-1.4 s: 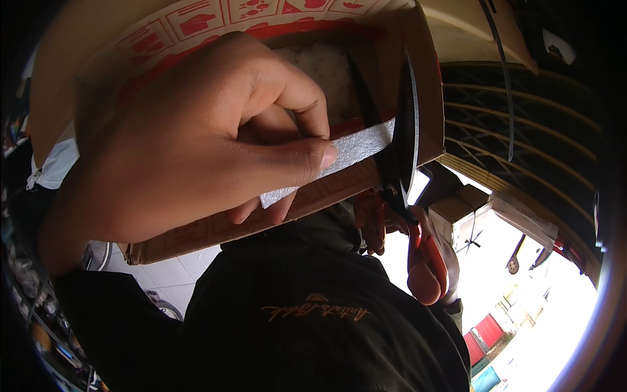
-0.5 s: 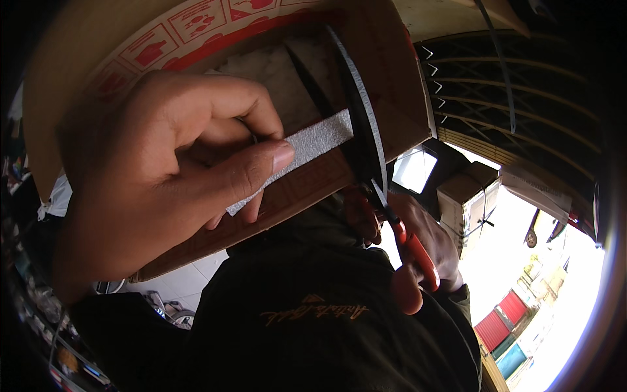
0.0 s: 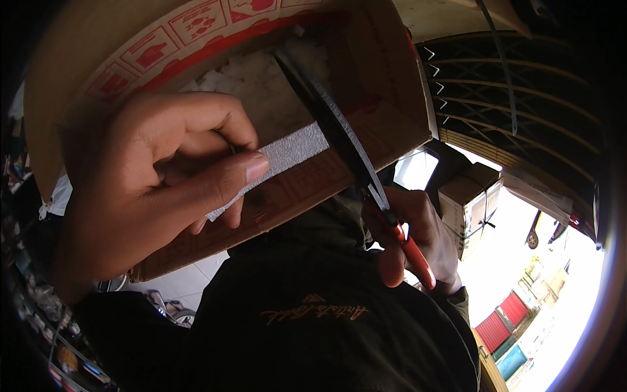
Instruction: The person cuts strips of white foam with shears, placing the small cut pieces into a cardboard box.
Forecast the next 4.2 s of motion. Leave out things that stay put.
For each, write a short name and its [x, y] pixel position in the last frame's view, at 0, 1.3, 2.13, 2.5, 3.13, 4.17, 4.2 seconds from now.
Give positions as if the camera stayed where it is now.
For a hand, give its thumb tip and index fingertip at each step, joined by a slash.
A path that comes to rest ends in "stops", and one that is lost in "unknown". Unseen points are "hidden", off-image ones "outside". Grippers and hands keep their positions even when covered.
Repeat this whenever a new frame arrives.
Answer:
red-handled shears: [374, 194] [380, 192] [377, 191] [377, 196] [374, 193] [359, 195] [358, 194]
long white foam strip: [272, 162] [300, 129] [299, 153] [302, 132] [327, 144] [302, 127] [308, 126]
left hand: [262, 160]/[240, 174] [337, 120]/[309, 133] [314, 136]/[292, 145] [301, 130]/[286, 133] [323, 142]/[303, 149] [292, 119]/[276, 115] [298, 122]/[280, 116]
right hand: [378, 297]/[376, 224] [381, 311]/[373, 217] [361, 286]/[371, 207] [379, 327]/[359, 203] [352, 297]/[366, 206] [357, 309]/[362, 214] [355, 308]/[362, 213]

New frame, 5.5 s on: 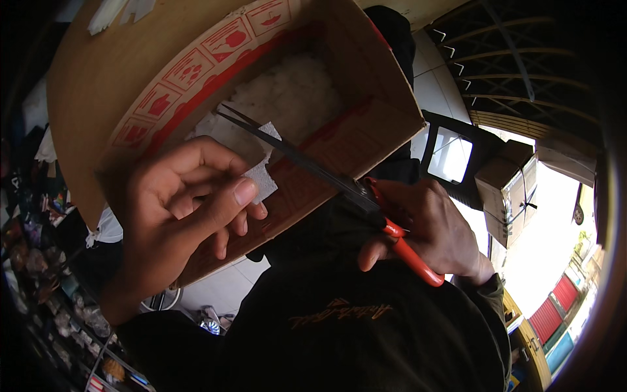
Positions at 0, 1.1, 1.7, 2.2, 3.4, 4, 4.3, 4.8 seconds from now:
red-handled shears: [359, 196] [372, 195] [373, 197] [372, 197] [394, 194] [396, 190] [402, 194] [406, 192]
long white foam strip: [260, 182] [307, 166] [313, 145] [314, 144] hidden hidden hidden hidden
left hand: [245, 183]/[242, 183] [293, 168]/[285, 169] [284, 150]/[280, 144] [290, 152]/[282, 153] [104, 57]/[113, 51] [157, 14]/[144, 8] [127, 15]/[118, 18] [128, 21]/[127, 21]
right hand: [355, 274]/[379, 201] [365, 288]/[379, 216] [369, 308]/[373, 206] [368, 302]/[365, 199] [400, 290]/[396, 213] [394, 265]/[403, 207] [388, 251]/[402, 202] [381, 238]/[398, 192]

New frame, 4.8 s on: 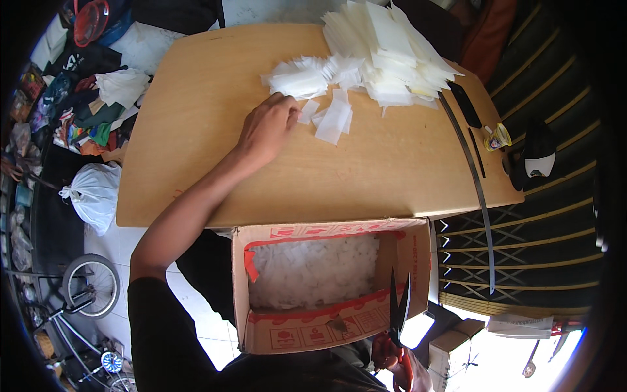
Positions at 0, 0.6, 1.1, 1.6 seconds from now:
short white foam strip: [308, 112] [300, 125] [353, 197] [377, 298]
left hand: [296, 115]/[294, 113] [296, 131]/[287, 123] [356, 192]/[348, 188] [375, 298]/[369, 288]
right hand: [382, 358]/[386, 339] [382, 358]/[386, 337] [372, 376]/[379, 344] [364, 381]/[373, 340]

